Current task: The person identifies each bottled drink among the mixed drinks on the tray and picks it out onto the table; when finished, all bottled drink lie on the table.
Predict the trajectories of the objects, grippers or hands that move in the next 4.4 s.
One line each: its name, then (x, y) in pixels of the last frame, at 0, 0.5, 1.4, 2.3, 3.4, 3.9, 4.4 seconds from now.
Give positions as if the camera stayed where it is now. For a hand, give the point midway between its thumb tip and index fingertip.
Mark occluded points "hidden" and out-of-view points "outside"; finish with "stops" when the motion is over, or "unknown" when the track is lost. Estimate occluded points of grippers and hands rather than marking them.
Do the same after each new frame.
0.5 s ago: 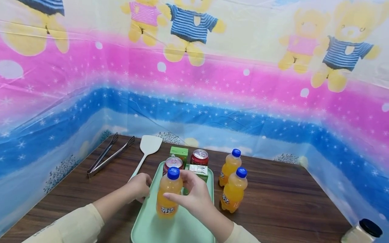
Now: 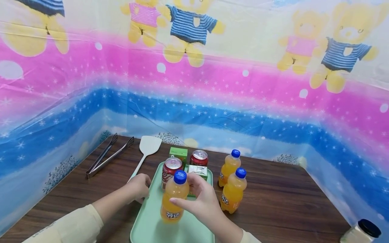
orange soda bottle with blue cap: (175, 198) (181, 202) (198, 206) (218, 213) (237, 216) (240, 220) (239, 222)
right hand: (173, 182) (180, 185) (195, 191) (215, 196) (234, 201) (237, 204) (236, 206)

